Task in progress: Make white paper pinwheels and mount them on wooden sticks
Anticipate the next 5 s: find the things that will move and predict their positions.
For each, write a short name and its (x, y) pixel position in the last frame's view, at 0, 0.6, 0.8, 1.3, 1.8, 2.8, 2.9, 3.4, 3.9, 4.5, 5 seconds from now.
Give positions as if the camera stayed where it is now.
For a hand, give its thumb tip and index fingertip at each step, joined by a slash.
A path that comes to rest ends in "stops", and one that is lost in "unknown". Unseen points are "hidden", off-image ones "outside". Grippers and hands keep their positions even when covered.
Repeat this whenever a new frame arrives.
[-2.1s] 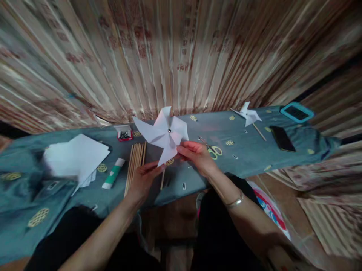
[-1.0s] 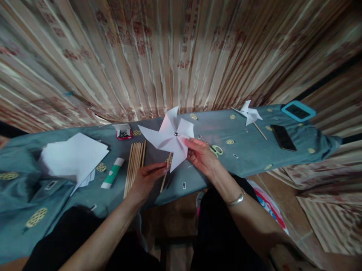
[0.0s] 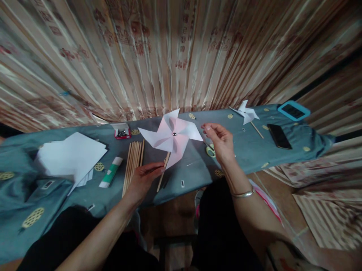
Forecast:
white paper pinwheel on a wooden stick: (174, 136) (183, 142) (182, 141) (170, 134) (175, 136) (170, 135) (171, 135) (182, 143) (183, 147) (179, 142) (175, 140)
left hand: (167, 168)/(164, 164) (171, 172)/(170, 168) (171, 172)/(168, 168) (165, 165)/(162, 162) (166, 168)/(164, 163) (167, 168)/(166, 161) (167, 167)/(166, 162) (169, 175)/(169, 171) (169, 176)/(169, 172) (169, 172)/(166, 169) (169, 172)/(166, 169)
right hand: (206, 126)/(205, 127) (195, 134)/(195, 130) (196, 131)/(195, 129) (186, 143)/(186, 144) (183, 145)/(184, 145) (175, 146)/(179, 149) (177, 146)/(180, 148) (195, 126)/(188, 137) (192, 132)/(190, 136) (189, 136)/(191, 140) (185, 140)/(185, 140)

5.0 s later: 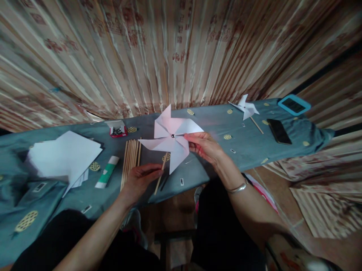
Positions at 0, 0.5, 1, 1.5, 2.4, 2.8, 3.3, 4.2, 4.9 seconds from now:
white paper pinwheel on a wooden stick: (173, 138) (170, 136) (160, 130) (165, 132) (158, 129) (162, 131) (165, 133) (156, 129) (158, 129)
left hand: (167, 171)/(164, 168) (165, 168)/(163, 164) (159, 164)/(157, 160) (160, 167)/(158, 162) (159, 162)/(155, 159) (160, 165)/(160, 160) (161, 167)/(159, 162) (158, 162)/(155, 159) (158, 163)/(154, 159)
right hand: (183, 137)/(183, 137) (180, 138)/(180, 137) (170, 148)/(170, 152) (186, 134)/(187, 127) (170, 149)/(173, 153) (157, 160)/(157, 164) (190, 130)/(192, 127) (170, 147)/(173, 150) (172, 145)/(176, 148)

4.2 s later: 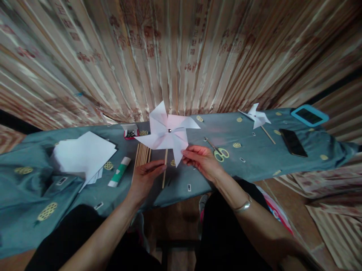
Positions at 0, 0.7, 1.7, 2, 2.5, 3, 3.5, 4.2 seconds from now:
white paper pinwheel on a wooden stick: (169, 133) (171, 133) (174, 136) (185, 143) (182, 142) (180, 140) (179, 140) (177, 140)
left hand: (169, 165)/(166, 162) (169, 166)/(165, 163) (171, 169)/(167, 164) (174, 175)/(173, 171) (173, 173)/(172, 168) stops
right hand: (182, 152)/(184, 154) (184, 150)/(186, 153) (203, 138)/(202, 141) (203, 136)/(200, 133) (197, 144)/(198, 140) (191, 147)/(192, 147) (189, 147)/(190, 148) (183, 152)/(182, 152)

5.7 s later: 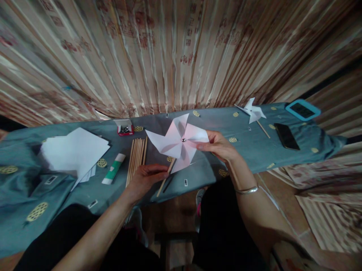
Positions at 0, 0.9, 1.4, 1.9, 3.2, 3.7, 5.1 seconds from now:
white paper pinwheel on a wooden stick: (183, 142) (179, 140) (187, 146) (190, 148) (191, 147) (183, 140) (175, 135)
left hand: (170, 174)/(170, 171) (171, 172)/(171, 171) (173, 178)/(172, 175) (173, 179)/(173, 177) (173, 179)/(174, 177) (171, 173)/(168, 169) (170, 169)/(169, 164)
right hand: (195, 148)/(191, 138) (184, 148)/(184, 141) (218, 120)/(196, 125) (219, 120)/(198, 124) (198, 137)/(197, 121) (200, 136)/(203, 119) (173, 149)/(175, 153)

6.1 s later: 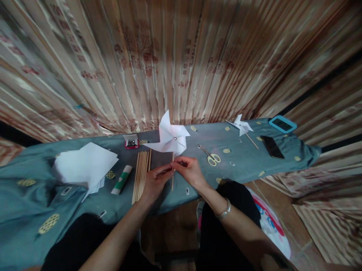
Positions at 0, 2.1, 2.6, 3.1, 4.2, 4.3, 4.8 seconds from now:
white paper pinwheel on a wooden stick: (175, 140) hidden (234, 128) stops
left hand: (176, 171)/(174, 166) (176, 180)/(178, 177) (172, 182)/(175, 182) (173, 190)/(176, 190) (190, 213)/(199, 215) (190, 214)/(199, 216) (195, 217)/(203, 216)

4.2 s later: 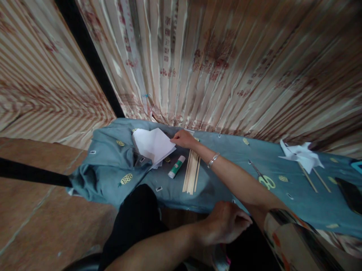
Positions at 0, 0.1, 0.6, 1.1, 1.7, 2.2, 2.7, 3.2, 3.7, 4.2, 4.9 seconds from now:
square white paper sheet: (158, 144) (158, 144) (158, 140) (216, 147) (229, 178) (232, 182) (226, 179) (224, 179) (224, 178) (225, 179) (230, 181)
left hand: (245, 224)/(256, 230) (245, 225)/(256, 231) (251, 230)/(258, 233) (239, 204)/(242, 203) (231, 198)/(233, 197) (226, 187)/(226, 186) (227, 210)/(237, 194) (223, 208)/(232, 191) (222, 207)/(232, 192) (221, 208)/(229, 192) (217, 212)/(226, 193)
right hand: (171, 141)/(173, 145) (170, 144)/(173, 145) (174, 140)/(175, 144) (234, 153)/(236, 144) (265, 197)/(257, 184) (246, 185)/(242, 184) (235, 177)/(234, 178) (235, 176)/(234, 177) (235, 175)/(234, 176) (237, 189)/(239, 175) (253, 189)/(248, 180)

